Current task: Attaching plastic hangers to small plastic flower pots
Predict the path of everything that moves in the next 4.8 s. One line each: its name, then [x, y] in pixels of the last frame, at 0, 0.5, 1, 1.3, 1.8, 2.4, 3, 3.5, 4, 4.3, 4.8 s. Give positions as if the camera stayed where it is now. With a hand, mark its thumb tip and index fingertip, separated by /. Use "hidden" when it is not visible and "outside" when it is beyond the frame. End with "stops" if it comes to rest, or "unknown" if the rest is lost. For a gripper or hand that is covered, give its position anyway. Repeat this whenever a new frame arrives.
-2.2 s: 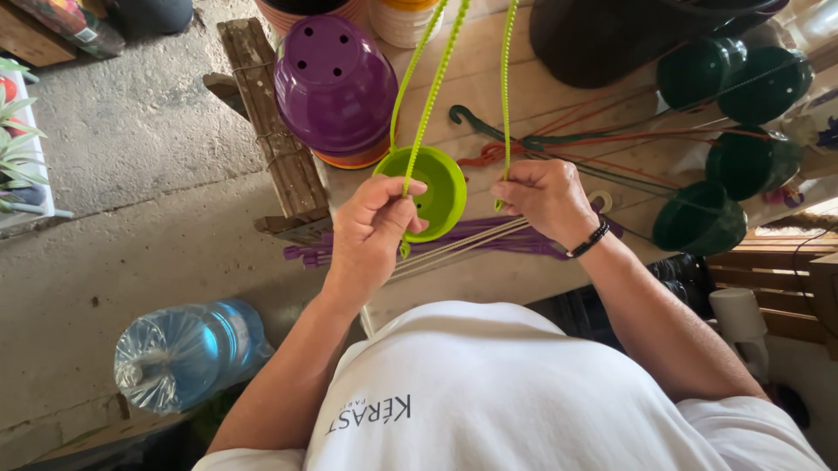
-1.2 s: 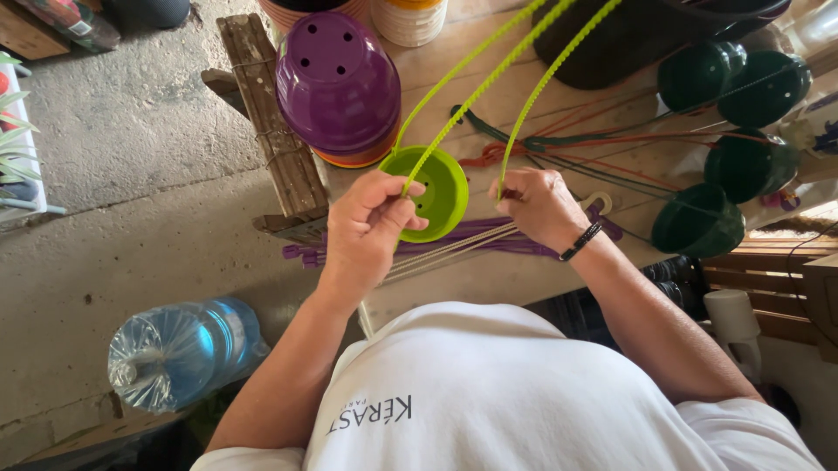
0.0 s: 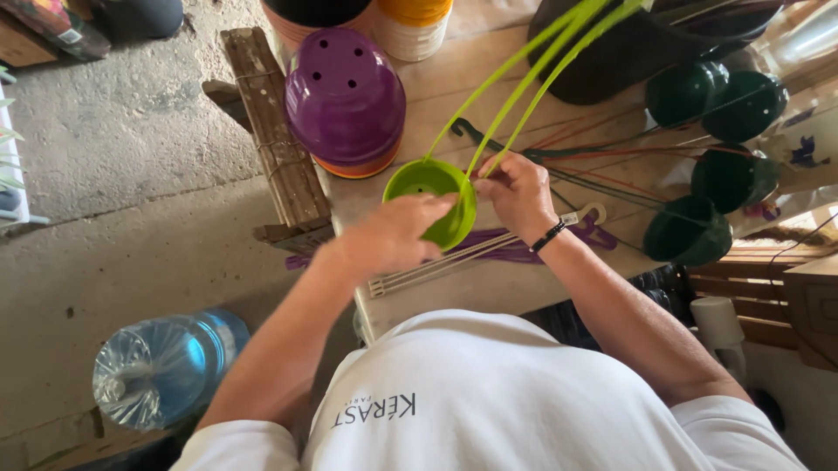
small lime green pot: [429, 200] [432, 212] [473, 260] [475, 291] [473, 300] [465, 298] [468, 296] [461, 298] stops
lime green plastic hanger: [534, 72] [605, 62] [661, 189] [657, 266] [655, 295] [654, 307] [649, 295] [655, 321] [654, 322] [646, 334] [623, 374]
left hand: [440, 259]/[453, 203] [427, 173]/[420, 162] [439, 254]/[435, 235] [447, 294]/[434, 273] [475, 265]/[481, 247] [469, 268]/[492, 253] [471, 247]/[449, 257] [478, 259]/[490, 257] [473, 261]/[486, 254] stops
right hand: [473, 187]/[480, 178] [479, 190]/[480, 182] [499, 203]/[510, 196] [497, 227]/[506, 221] [509, 239]/[515, 236] [510, 243]/[521, 242] [504, 247]/[513, 243] [507, 249]/[515, 246] [499, 250]/[507, 244] [496, 250]/[505, 245] [493, 253]/[506, 253]

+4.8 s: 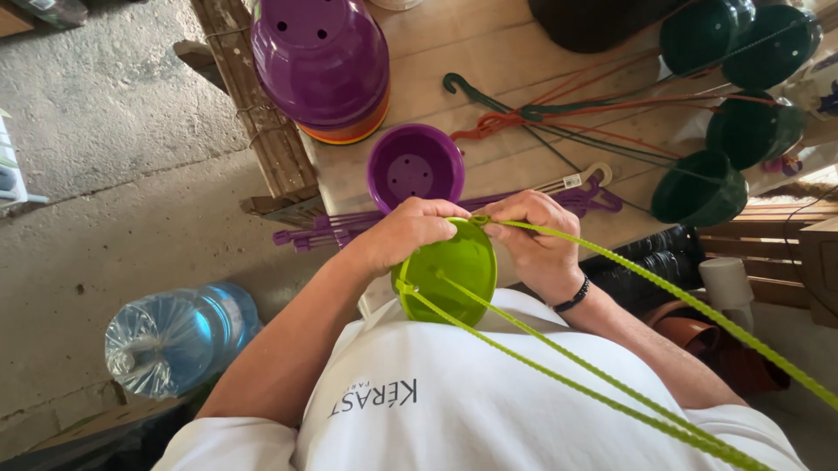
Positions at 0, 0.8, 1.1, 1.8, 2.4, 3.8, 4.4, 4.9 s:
small lime green pot: [445, 273] [447, 274] [445, 275] [450, 278] [450, 282] [441, 198] [460, 198] [477, 256]
lime green plastic hanger: [615, 347] [572, 367] [570, 366] [606, 358] [634, 348] [650, 151] [659, 138] [677, 163]
left hand: [457, 233]/[474, 228] [454, 233]/[473, 225] [454, 237]/[472, 227] [458, 239]/[471, 233] [460, 244]/[474, 236] [406, 199]/[415, 132] [439, 205]/[429, 152] [460, 201]/[457, 175]
right hand: [478, 220]/[493, 220] [479, 231]/[489, 233] [478, 233]/[491, 237] [478, 226]/[494, 230] [480, 232]/[492, 235] [466, 236]/[462, 224] [531, 161]/[522, 160] [507, 195]/[505, 193]

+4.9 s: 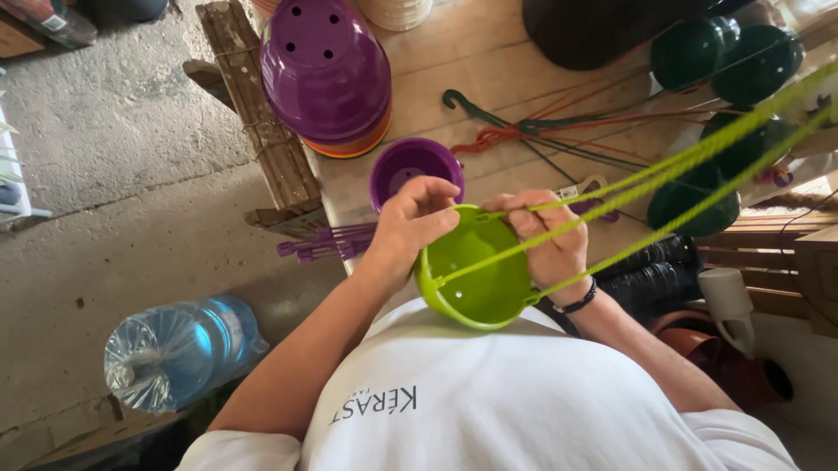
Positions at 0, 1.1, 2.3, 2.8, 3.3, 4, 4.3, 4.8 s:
small lime green pot: [474, 267] [471, 282] [469, 290] [473, 288] [474, 291] stops
lime green plastic hanger: [661, 177] [660, 309] [655, 330] [655, 334] [655, 342] [649, 354] [656, 351] [658, 343]
left hand: [457, 214]/[454, 189] [441, 255]/[473, 218] [462, 265]/[489, 230] [463, 251]/[476, 231] [464, 255]/[482, 233] [473, 260]/[491, 236] [473, 261]/[491, 237] [471, 260]/[485, 247]
right hand: [502, 207]/[500, 206] [518, 232]/[526, 226] [504, 232]/[513, 231] [502, 235]/[511, 231] [500, 235]/[509, 234] [503, 238]/[507, 242] [502, 233]/[508, 238] [495, 236]/[503, 238]

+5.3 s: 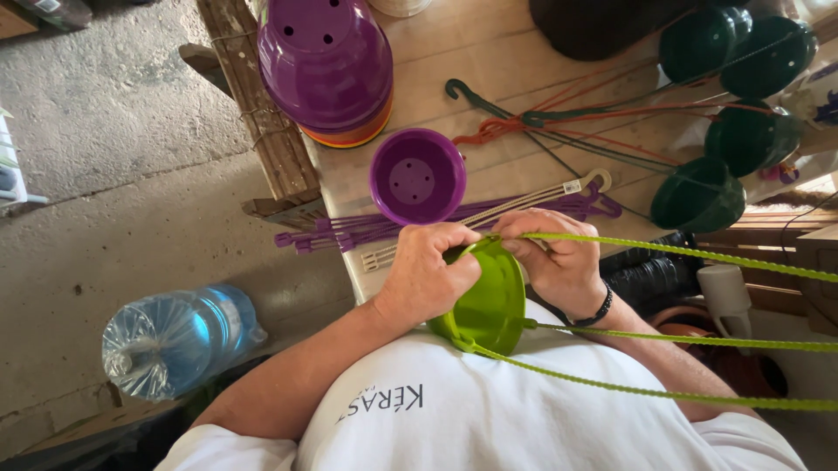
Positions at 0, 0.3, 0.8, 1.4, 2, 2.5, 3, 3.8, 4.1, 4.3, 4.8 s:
small lime green pot: [481, 296] [481, 297] [483, 296] [501, 281] [498, 221] [523, 200] [508, 186] [732, 102] [747, 74] [738, 90] [708, 125]
lime green plastic hanger: [668, 336] [669, 333] [671, 331] [696, 324] [645, 82] [437, 10] outside [589, 32] [567, 35] [558, 60] [550, 80]
left hand: [475, 257]/[486, 251] [475, 257]/[488, 252] [478, 257]/[491, 248] [480, 241]/[496, 226] [456, 183]/[470, 169] [470, 181]/[482, 164] [459, 180]/[471, 164] [439, 206]/[451, 192] [445, 215]/[449, 199] [440, 235]/[431, 226] [431, 230]/[425, 229]
right hand: [499, 235]/[505, 236] [498, 235]/[504, 236] [499, 233]/[503, 233] [510, 225]/[516, 218] [558, 227]/[545, 212] [591, 160]/[571, 167] [557, 236]/[563, 202] [714, 147]/[723, 132] [694, 135]/[697, 97] [685, 143]/[688, 115] [596, 205]/[595, 199]

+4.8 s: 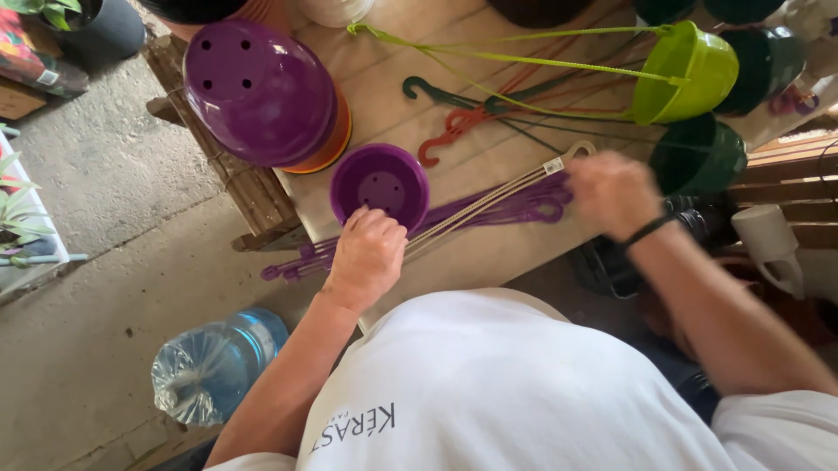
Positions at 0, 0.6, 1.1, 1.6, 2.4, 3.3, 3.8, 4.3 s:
cream plastic hanger: [481, 205] [467, 225] [556, 133] [606, 180] [651, 137] [603, 166] [580, 218] [581, 271]
left hand: [402, 243]/[395, 243] [424, 251]/[426, 236] [394, 234]/[403, 220] [427, 239]/[432, 229] [420, 227]/[421, 226] [427, 237]/[423, 233] [415, 236]/[423, 233] [430, 273]/[437, 263]
right hand: [577, 183]/[575, 176] [492, 217]/[493, 213] [552, 180]/[548, 179] [482, 201]/[472, 215] [469, 218]/[465, 213] [432, 238]/[424, 220] [424, 215]/[432, 212] [431, 202]/[439, 202]

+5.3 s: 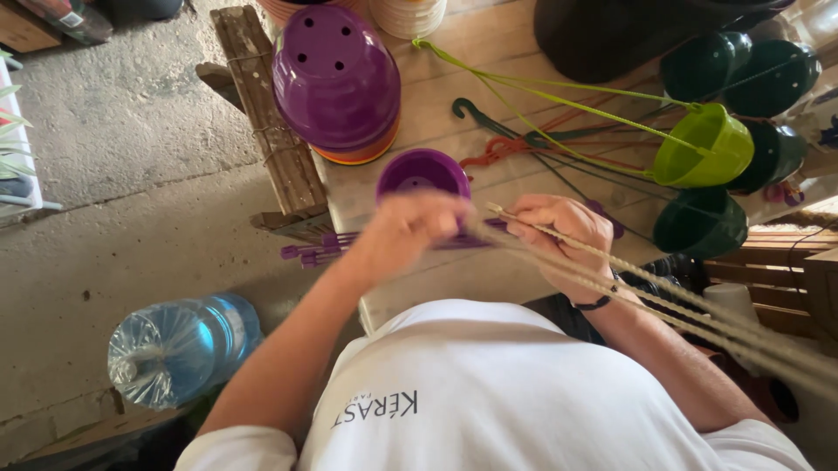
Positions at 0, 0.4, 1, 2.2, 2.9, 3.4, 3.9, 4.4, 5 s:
cream plastic hanger: [661, 304] [670, 307] [668, 314] [679, 315] [692, 316] [684, 327] [678, 337] [664, 351] [676, 328]
small purple pot: [423, 188] [427, 201] [425, 205] [482, 261] [485, 248] [480, 246] [475, 251] [475, 255] [481, 261]
left hand: [459, 219]/[472, 202] [420, 153]/[422, 157] [405, 156]/[418, 159] [464, 231]/[487, 204] [476, 227]/[514, 198] [481, 220]/[507, 197] [497, 223]/[507, 211] [492, 227]/[508, 210] [473, 226]/[500, 197]
right hand: [510, 221]/[519, 218] [520, 225]/[531, 226] [517, 227]/[527, 232] [535, 234]/[547, 245] [550, 233]/[570, 241] [544, 228]/[562, 239] [540, 233]/[555, 242] [531, 226]/[551, 238] [524, 217]/[540, 228]

